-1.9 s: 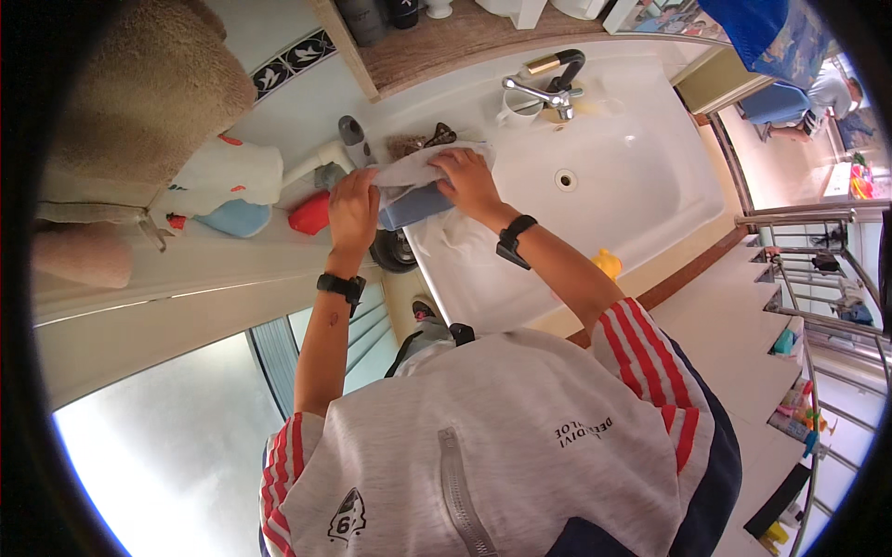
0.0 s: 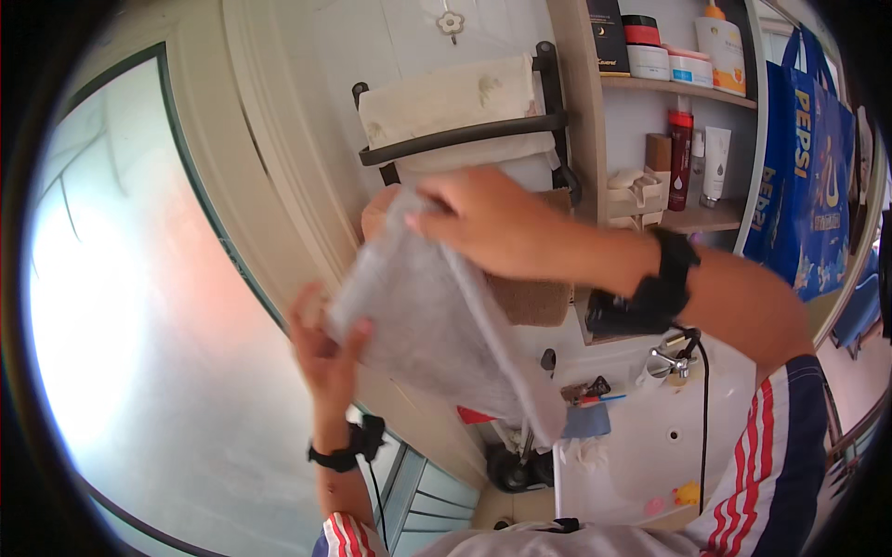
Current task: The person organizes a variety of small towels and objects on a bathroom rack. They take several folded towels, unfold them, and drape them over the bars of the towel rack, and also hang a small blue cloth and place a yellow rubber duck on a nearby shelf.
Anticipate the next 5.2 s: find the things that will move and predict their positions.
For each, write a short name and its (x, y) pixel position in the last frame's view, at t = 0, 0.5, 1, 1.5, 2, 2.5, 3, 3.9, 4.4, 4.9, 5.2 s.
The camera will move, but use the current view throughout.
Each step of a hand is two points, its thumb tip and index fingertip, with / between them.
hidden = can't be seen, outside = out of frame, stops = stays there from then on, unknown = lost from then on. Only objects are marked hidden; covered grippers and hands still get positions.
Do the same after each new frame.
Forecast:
light gray towel: (425, 317) (416, 200) (414, 215) (421, 210) (419, 216) (408, 211) (421, 186) (430, 183) (413, 189) (409, 174) (417, 167)
left hand: (386, 324)/(351, 293) (378, 105)/(379, 94) (393, 134)/(395, 138) (395, 150)/(396, 130) (408, 131)/(411, 141) (408, 131)/(409, 136) (415, 188)/(414, 180) (409, 187)/(416, 193) (417, 198)/(410, 189) (444, 209)/(426, 199) (445, 195)/(413, 196)
right hand: (421, 217)/(439, 204) (459, 86)/(441, 91) (431, 127)/(451, 140) (424, 135)/(430, 119) (426, 165)/(432, 125) (441, 198)/(448, 145) (441, 159)/(433, 128) (378, 166)/(375, 158) (401, 166)/(401, 159) (409, 161)/(404, 125) (470, 162)/(447, 131)

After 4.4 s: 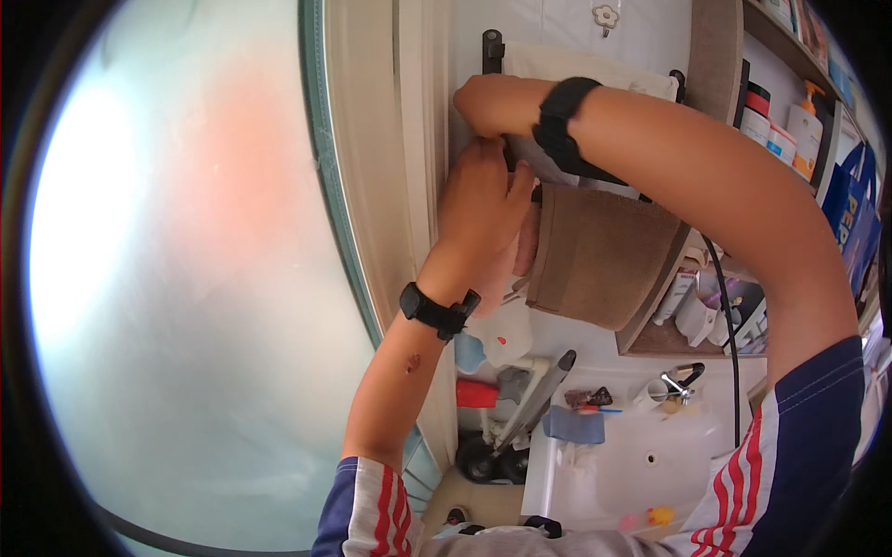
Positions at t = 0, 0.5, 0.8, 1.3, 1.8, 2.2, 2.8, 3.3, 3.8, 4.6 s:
light gray towel: (530, 156) (530, 139) (534, 135) (540, 144) (545, 148) (535, 142) (537, 141) (503, 139) hidden hidden
left hand: (524, 167)/(512, 155) (535, 187)/(510, 170) (547, 173)/(503, 163) (531, 95)/(482, 84) (555, 113)/(567, 95) (564, 91)/(560, 91) (564, 107)/(552, 103) (484, 79)/(479, 101) (532, 376)/(546, 346) (562, 416)/(558, 410)
right hand: (495, 129)/(492, 121) (524, 126)/(518, 89) (574, 150)/(559, 112) (563, 130)/(562, 112) (579, 173)/(595, 162) (554, 171)/(551, 168) (546, 161)/(548, 151) (530, 166)/(551, 170) (576, 331)/(589, 324) (585, 425)/(601, 403)

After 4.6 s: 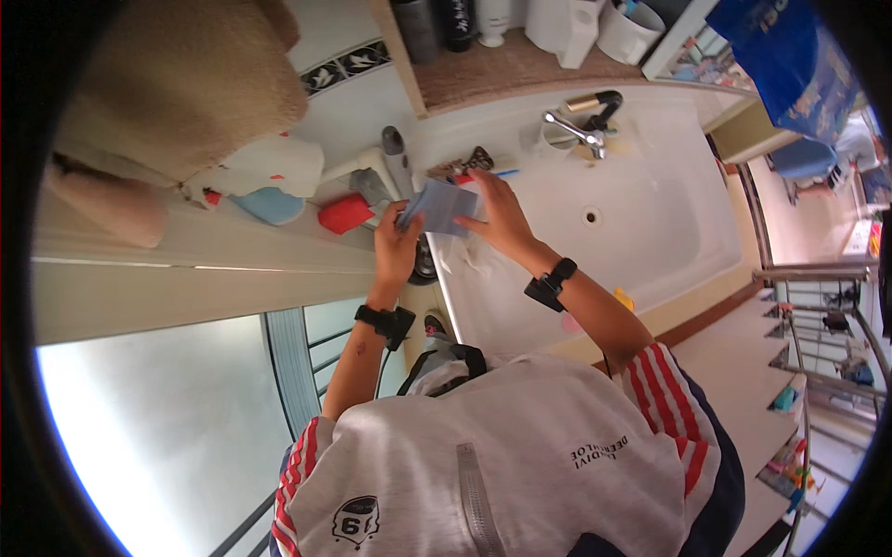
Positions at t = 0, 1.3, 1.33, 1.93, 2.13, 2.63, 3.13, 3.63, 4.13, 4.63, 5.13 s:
small blue cloth with cartoon patch: (440, 207) (340, 201) (338, 196) (330, 192) (339, 188) (335, 216) (336, 200) (327, 209) (327, 192) (330, 191) hidden
left hand: (419, 216)/(414, 209) (364, 226)/(347, 205) (370, 225)/(352, 202) (350, 212)/(325, 167) (356, 206)/(331, 158) (330, 220)/(321, 223) (334, 186)/(324, 176) (323, 197)/(322, 186) (333, 205)/(318, 184) (342, 195)/(321, 176) (339, 188)/(327, 165)
right hand: (458, 215)/(467, 179) (341, 221)/(344, 203) (337, 222)/(339, 205) (325, 191)/(324, 176) (336, 191)/(337, 166) (364, 208)/(359, 184) (317, 170)/(306, 157) (332, 203)/(326, 185) (343, 193)/(329, 165) (341, 193)/(340, 164) (342, 189)/(340, 179)

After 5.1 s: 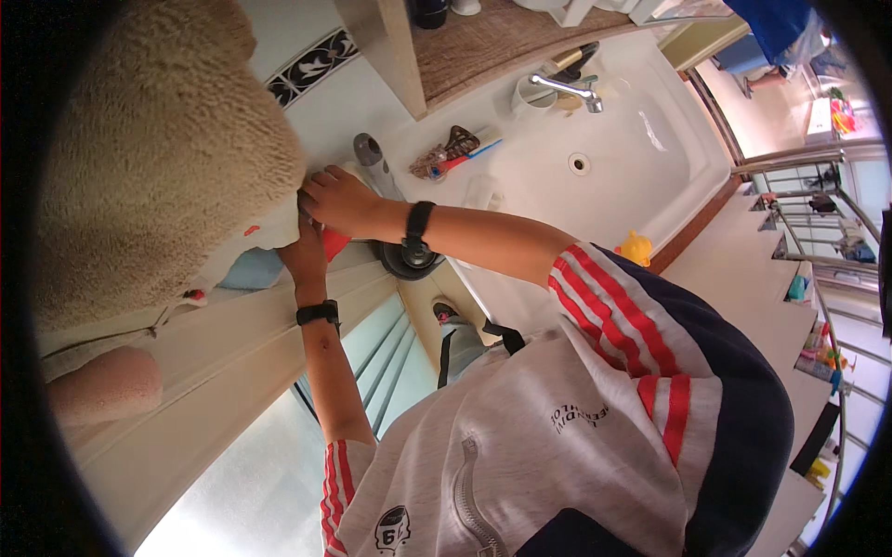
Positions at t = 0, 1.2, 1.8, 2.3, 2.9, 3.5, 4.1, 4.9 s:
translucent brown hair claw clip: (426, 163) (416, 215) (454, 246) (426, 299) (445, 346) (493, 333) (501, 300) (296, 445)
left hand: (317, 215)/(295, 196) (410, 221)/(397, 191) (469, 280)/(439, 224) (454, 329)/(396, 301) (442, 369)/(404, 350) (503, 348)/(484, 326) (508, 316)/(490, 293) (311, 474)/(221, 494)
right hand: (323, 217)/(316, 207) (412, 202)/(414, 191) (468, 250)/(451, 224) (457, 310)/(413, 268) (459, 360)/(425, 333) (506, 345)/(496, 321) (511, 307)/(500, 287) (357, 419)/(241, 457)

